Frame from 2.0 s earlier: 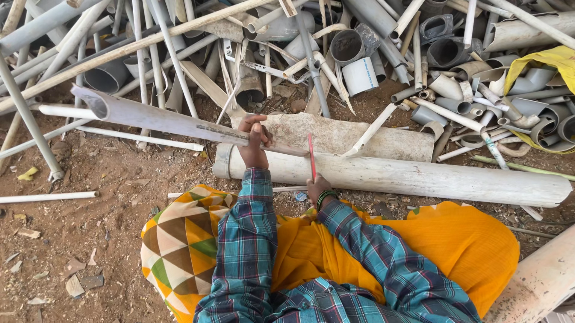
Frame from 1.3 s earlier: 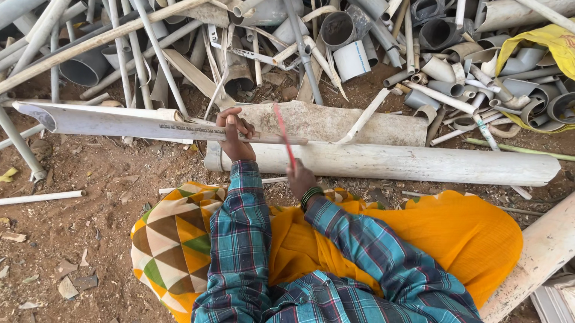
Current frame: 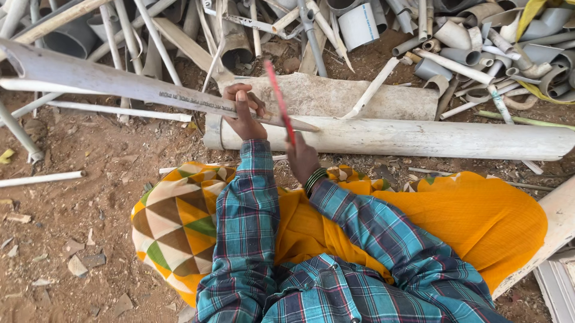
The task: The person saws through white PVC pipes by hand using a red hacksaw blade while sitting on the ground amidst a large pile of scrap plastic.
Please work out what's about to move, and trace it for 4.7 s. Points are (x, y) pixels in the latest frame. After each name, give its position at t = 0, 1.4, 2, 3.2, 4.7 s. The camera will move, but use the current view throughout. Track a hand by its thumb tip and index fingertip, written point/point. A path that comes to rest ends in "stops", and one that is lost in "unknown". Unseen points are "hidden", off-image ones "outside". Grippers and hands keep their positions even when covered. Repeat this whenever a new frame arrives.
long split pale PVC pipe piece: (160, 93) (163, 79) (163, 80) (155, 87) (167, 65)
red hacksaw blade: (283, 109) (314, 134) (291, 114) (301, 123) (296, 118)
left hand: (241, 90)/(246, 88) (250, 87)/(254, 86) (246, 85)/(250, 84) (230, 83)/(234, 83) (236, 70)/(237, 71)
right hand: (294, 142)/(295, 139) (306, 149)/(310, 145) (291, 145)/(291, 144) (293, 144)/(294, 146) (296, 151)/(298, 150)

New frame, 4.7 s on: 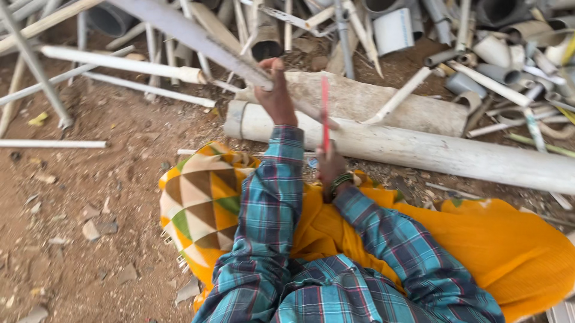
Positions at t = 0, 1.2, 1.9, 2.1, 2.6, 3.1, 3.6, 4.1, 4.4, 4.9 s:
long split pale PVC pipe piece: (214, 50) (265, 61) (203, 64) (203, 65) (201, 75) (208, 63) (211, 71) (218, 73) stops
red hacksaw blade: (325, 118) (321, 106) (322, 118) (322, 115) (334, 129) (336, 135) (326, 125) (305, 103) (331, 131) (325, 120)
left hand: (278, 63)/(278, 65) (301, 70)/(301, 65) (280, 77)/(281, 72) (270, 76)/(268, 69) (262, 73)/(260, 69) (280, 79)/(281, 74) (275, 79)/(279, 75) (272, 79)/(279, 75) (276, 81)/(281, 77) (282, 89)/(287, 83)
right hand: (320, 152)/(322, 151) (320, 147)/(322, 145) (311, 145)/(314, 144) (315, 145)/(317, 144) (319, 145)/(321, 146) (321, 146)/(322, 148) (313, 146)/(314, 147) (302, 145)/(304, 143) (317, 145)/(319, 144) (314, 142)/(317, 141)

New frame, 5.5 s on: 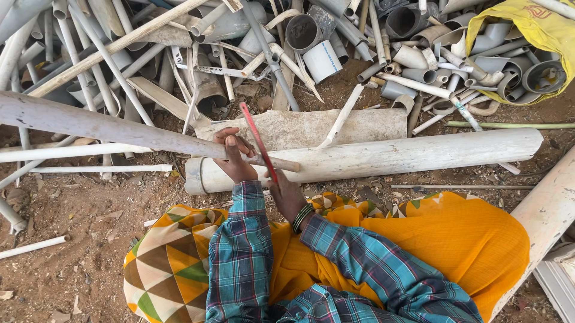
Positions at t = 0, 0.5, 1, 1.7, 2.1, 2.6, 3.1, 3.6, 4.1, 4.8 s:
long split pale PVC pipe piece: (151, 137) (146, 142) (139, 148) (150, 135) (154, 136) (142, 139) (140, 143) (138, 141) (142, 139) (158, 133)
red hacksaw blade: (261, 147) (280, 149) (285, 155) (261, 148) (257, 147) (268, 152) (289, 166) (288, 166) (279, 162) (293, 167)
left hand: (229, 136)/(234, 131) (222, 139)/(227, 135) (210, 137)/(217, 136) (232, 139)/(236, 130) (227, 135)/(230, 129) (218, 133)/(220, 131) (211, 133)/(214, 131) (212, 132)/(214, 131) (215, 131)/(217, 129) (223, 132)/(228, 125)
right hand: (274, 177)/(273, 172) (280, 177)/(281, 176) (283, 176)/(284, 177) (272, 182)/(274, 183) (268, 181)/(270, 182) (273, 182)/(277, 178) (281, 185)/(283, 188) (279, 183)/(281, 184) (274, 187)/(275, 187) (280, 181)/(283, 183)

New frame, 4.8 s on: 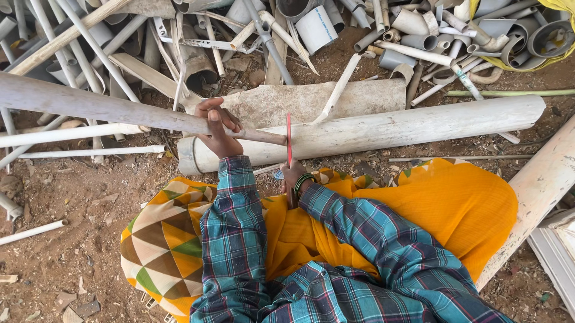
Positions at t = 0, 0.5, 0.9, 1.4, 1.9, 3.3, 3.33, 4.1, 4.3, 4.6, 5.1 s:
long split pale PVC pipe piece: (144, 115) (149, 117) (145, 112) (153, 121) (154, 119) (163, 121) (161, 121) (172, 105) (171, 104) (160, 113) (168, 105)
red hacksaw blade: (289, 146) (282, 141) (287, 142) (280, 132) (262, 121) (274, 135) (278, 138) (274, 138) (296, 152) (286, 149) (295, 155)
left hand: (213, 112)/(218, 104) (215, 113)/(217, 102) (208, 101)/(207, 101) (227, 111)/(230, 105) (230, 112)/(233, 106) (225, 121)/(219, 112) (221, 121)/(216, 112) (235, 118)/(239, 113) (235, 118)/(237, 113) (225, 117)/(228, 113) (230, 115)/(232, 110)
right hand: (277, 161)/(280, 163) (271, 161)/(273, 161) (276, 159)/(276, 162) (273, 156)/(274, 157) (269, 157)/(268, 156) (282, 168)/(288, 140) (283, 169)/(289, 140) (288, 172)/(289, 142) (294, 169)/(297, 143) (285, 170)/(292, 144) (289, 167)/(294, 143)

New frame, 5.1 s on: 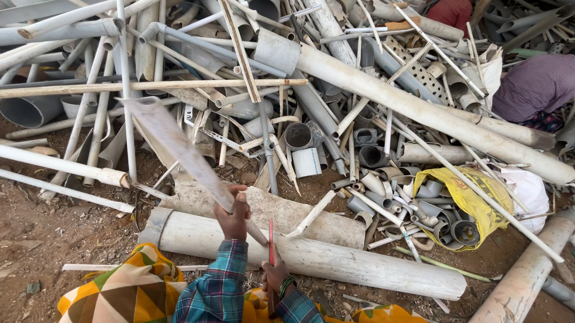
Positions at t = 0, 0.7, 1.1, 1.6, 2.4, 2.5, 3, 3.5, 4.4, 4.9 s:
long split pale PVC pipe piece: (196, 165) (189, 162) (185, 153) (178, 155) (150, 170) (152, 162) (176, 152) (157, 158) (146, 169) (157, 165)
red hacksaw blade: (271, 249) (262, 221) (260, 213) (274, 224) (272, 225) (269, 223) (259, 212) (249, 211) (264, 226) (264, 220)
left hand: (244, 194)/(245, 190) (239, 190)/(240, 187) (240, 186)/(243, 183) (235, 181)/(240, 176) (207, 172)/(209, 175) (211, 171)/(211, 174) (229, 172)/(229, 172) (213, 172)/(194, 171) (200, 172)/(174, 174) (215, 174)/(202, 171)
right hand: (263, 259)/(273, 237) (261, 251)/(271, 227) (261, 246)/(269, 222) (266, 242)/(276, 220) (263, 243)/(275, 224) (261, 241)/(272, 220) (257, 241)/(267, 216) (252, 245)/(263, 222) (253, 245)/(266, 224) (261, 239)/(264, 231)

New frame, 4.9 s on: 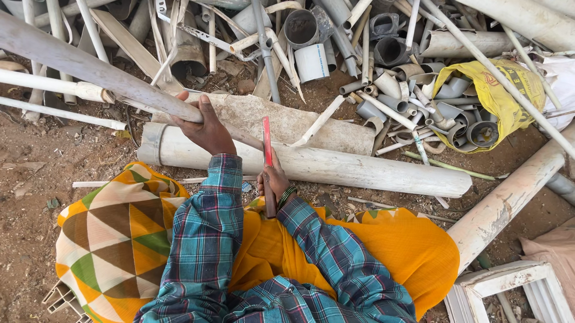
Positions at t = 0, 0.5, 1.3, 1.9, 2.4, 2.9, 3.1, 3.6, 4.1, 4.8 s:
long split pale PVC pipe piece: (130, 86) (138, 96) (146, 96) (142, 95) (141, 100) (117, 79) (128, 73) (165, 91) (187, 116) (188, 113)
red hacksaw blade: (268, 148) (285, 148) (270, 121) (275, 130) (255, 126) (256, 132) (258, 131) (273, 142) (282, 138) (298, 129)
left hand: (202, 97)/(187, 93) (206, 96)/(203, 95) (207, 93)/(204, 91) (207, 92)/(203, 90) (198, 94)/(195, 93) (213, 95)/(211, 92) (220, 96)/(219, 93) (243, 112)/(241, 102) (259, 131)/(257, 120) (285, 159)/(285, 141)
right hand: (265, 167)/(269, 159) (279, 162)/(286, 151) (270, 147)/(277, 139) (268, 151)/(274, 144) (258, 153)/(264, 143) (261, 160)/(267, 148) (258, 158)/(265, 146) (267, 166)/(276, 157) (267, 169)/(279, 152) (295, 173)/(298, 154)

